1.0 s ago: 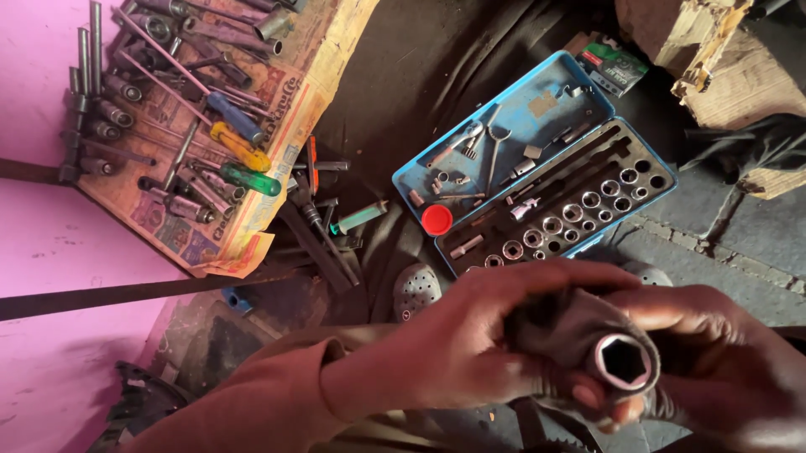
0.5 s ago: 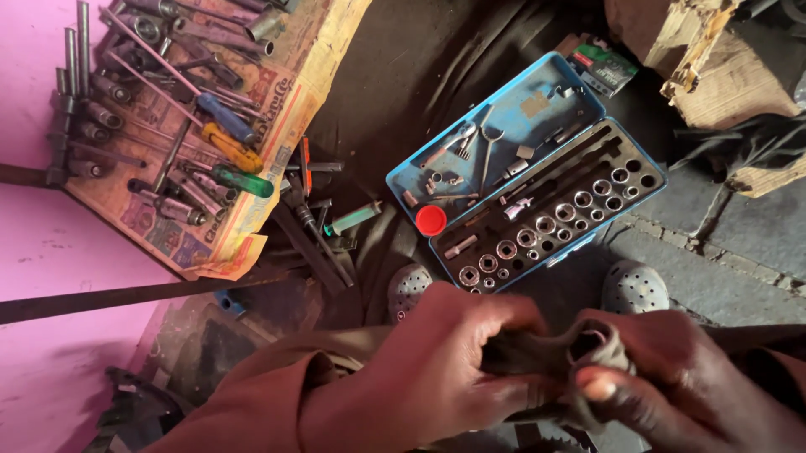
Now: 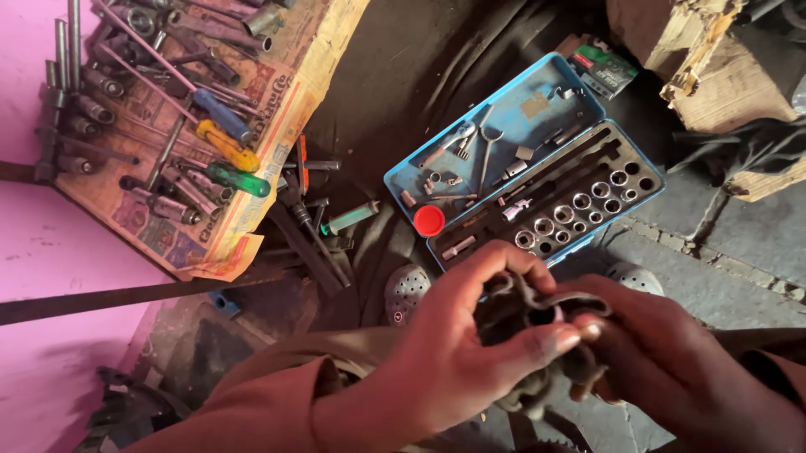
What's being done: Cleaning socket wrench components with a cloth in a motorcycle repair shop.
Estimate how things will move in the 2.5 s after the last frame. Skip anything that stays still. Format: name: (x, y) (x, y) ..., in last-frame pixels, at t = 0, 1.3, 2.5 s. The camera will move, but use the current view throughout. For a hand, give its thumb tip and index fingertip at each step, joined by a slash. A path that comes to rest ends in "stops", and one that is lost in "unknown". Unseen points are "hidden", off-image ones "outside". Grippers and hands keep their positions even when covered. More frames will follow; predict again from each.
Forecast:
large chrome socket: (554, 317) (570, 332) (622, 239)
dark cleaning cloth: (535, 337) (547, 348) (602, 305)
left hand: (574, 345)/(548, 300) (556, 344)/(541, 321) (580, 390)/(560, 252)
right hand: (584, 323)/(556, 305) (585, 285)/(584, 339) (653, 253)/(605, 253)

